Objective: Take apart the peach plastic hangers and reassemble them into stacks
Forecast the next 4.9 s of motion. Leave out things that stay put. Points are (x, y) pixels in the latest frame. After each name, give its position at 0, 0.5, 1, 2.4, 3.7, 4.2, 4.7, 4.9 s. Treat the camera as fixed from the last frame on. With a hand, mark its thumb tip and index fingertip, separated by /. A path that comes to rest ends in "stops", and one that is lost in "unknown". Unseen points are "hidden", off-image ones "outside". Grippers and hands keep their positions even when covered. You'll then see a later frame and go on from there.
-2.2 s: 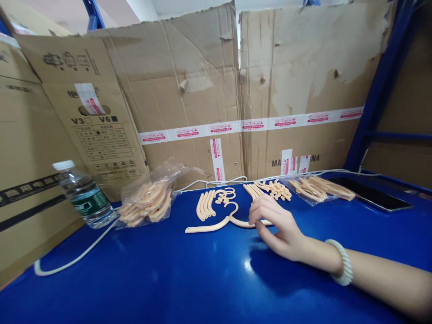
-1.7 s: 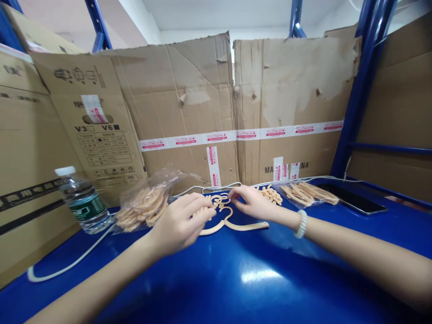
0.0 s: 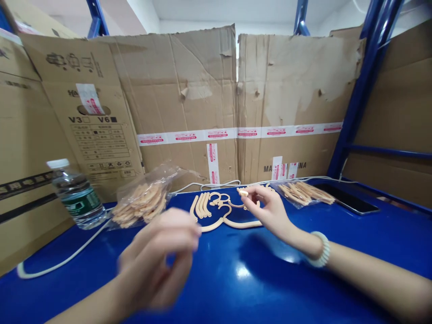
peach plastic hanger hook: (243, 193) (249, 196) (250, 195) (240, 212) (237, 219) (239, 221) (237, 219) (232, 219)
peach plastic hanger arm: (193, 208) (193, 208) (193, 208) (216, 219) (204, 253) (203, 251) (209, 228) (209, 229)
right hand: (241, 194)/(241, 198) (247, 200)/(245, 202) (249, 199)/(247, 200) (239, 230)/(252, 229) (231, 241)/(235, 242) (230, 241)/(237, 242) (228, 240)/(234, 240) (228, 234)/(229, 231)

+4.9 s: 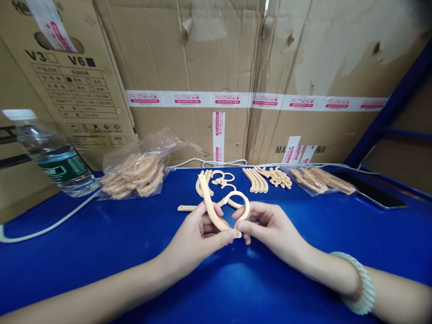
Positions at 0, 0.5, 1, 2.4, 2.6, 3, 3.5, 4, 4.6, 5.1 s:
peach plastic hanger hook: (243, 202) (237, 199) (237, 199) (219, 210) (219, 210) (227, 206) (224, 181) (228, 183) (226, 191) (227, 190)
peach plastic hanger arm: (211, 211) (207, 207) (207, 206) (204, 204) (204, 204) (205, 209) (188, 193) (196, 200) (202, 216) (203, 214)
peach plastic hanger arm: (250, 180) (251, 176) (256, 178) (253, 201) (253, 201) (256, 208) (251, 210) (250, 210) (250, 215) (249, 214)
left hand: (236, 234)/(221, 216) (235, 228)/(219, 212) (235, 227)/(218, 210) (234, 230)/(220, 213) (234, 232)/(221, 216) (233, 233)/(218, 219) (217, 208)/(203, 201) (195, 202)/(192, 194) (190, 215)/(187, 214) (192, 213)/(198, 208)
right hand: (237, 220)/(236, 216) (252, 192)/(245, 190) (257, 180)/(252, 180) (239, 229)/(238, 216) (240, 230)/(238, 217) (235, 241)/(239, 226) (263, 210)/(264, 204) (269, 210)/(272, 208) (270, 219)/(273, 215) (266, 216)/(264, 211)

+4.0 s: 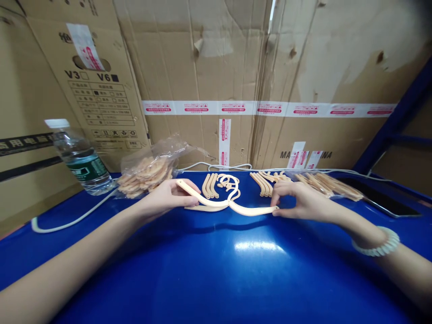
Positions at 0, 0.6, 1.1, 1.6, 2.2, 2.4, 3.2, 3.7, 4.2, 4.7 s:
peach plastic hanger: (229, 203) (229, 203) (232, 202) (237, 199) stops
peach plastic hanger arm: (203, 200) (208, 216) (209, 214) (217, 209) stops
peach plastic hanger arm: (253, 212) (254, 217) (254, 215) (259, 211) (260, 206) stops
left hand: (201, 202)/(199, 195) (197, 214)/(194, 213) (199, 212)/(204, 208) (205, 208)/(210, 203) (205, 205)/(209, 200) (204, 205)/(207, 201) (200, 202)/(204, 195) (201, 203)/(205, 198) (206, 209)/(211, 194) (202, 201)/(210, 193)
right hand: (272, 212)/(275, 211) (273, 222)/(277, 218) (269, 219)/(268, 214) (273, 211)/(274, 208) (274, 206)/(272, 203) (274, 206)/(272, 204) (285, 200)/(277, 203) (295, 200)/(280, 204) (294, 200)/(280, 204) (291, 199)/(279, 203)

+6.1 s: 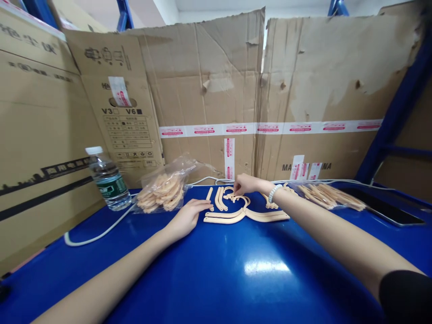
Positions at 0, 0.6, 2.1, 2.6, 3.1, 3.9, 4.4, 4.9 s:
peach plastic hanger hook: (236, 192) (241, 174) (258, 211) (256, 212) (256, 212) (258, 213) stops
peach plastic hanger arm: (209, 197) (202, 202) (229, 214) (225, 228) (226, 227) (230, 235) (229, 236) (229, 227)
left hand: (197, 210)/(214, 207) (202, 209)/(212, 208) (239, 229)/(237, 222) (240, 237)/(236, 231) (240, 236)/(237, 233) (242, 241)/(240, 240) (246, 244)/(240, 244) (243, 237)/(237, 233)
right hand: (237, 195)/(235, 195) (243, 179)/(243, 182) (254, 231)/(255, 223) (254, 225)/(252, 228) (254, 226)/(252, 231) (253, 226)/(259, 231) (252, 227)/(260, 233) (249, 231)/(254, 234)

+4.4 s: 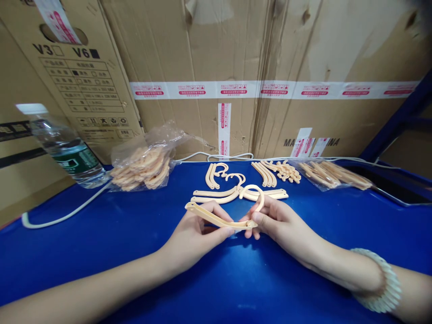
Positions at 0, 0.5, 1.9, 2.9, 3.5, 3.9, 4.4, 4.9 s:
peach plastic hanger hook: (257, 196) (255, 197) (241, 197) (226, 197) (223, 209) (228, 205) (235, 190) (240, 171)
peach plastic hanger arm: (217, 221) (217, 209) (216, 202) (209, 197) (212, 201) (213, 201) (211, 198) (207, 191)
peach plastic hanger arm: (261, 174) (261, 174) (262, 170) (256, 177) (261, 201) (265, 205) (272, 203) (266, 197)
left hand: (237, 229)/(230, 229) (234, 221)/(227, 215) (243, 225)/(230, 211) (237, 219)/(226, 205) (237, 232)/(231, 210) (237, 230)/(231, 218) (234, 218)/(228, 211) (206, 189)/(201, 184)
right hand: (247, 210)/(255, 216) (243, 216)/(249, 217) (264, 180)/(260, 184) (258, 206)/(253, 181) (244, 227)/(243, 216) (244, 236)/(243, 221) (247, 225)/(253, 216) (279, 201)/(278, 198)

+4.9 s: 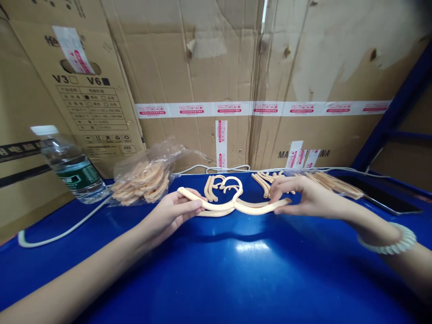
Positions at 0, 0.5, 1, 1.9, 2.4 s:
peach plastic hanger hook: (237, 184) (237, 194) stops
peach plastic hanger arm: (206, 204) (215, 221) (215, 220) (215, 216) (214, 215)
left hand: (205, 202)/(200, 197) (201, 219)/(202, 220) (204, 218)/(203, 221) (202, 213)/(204, 214) (201, 213)/(203, 214)

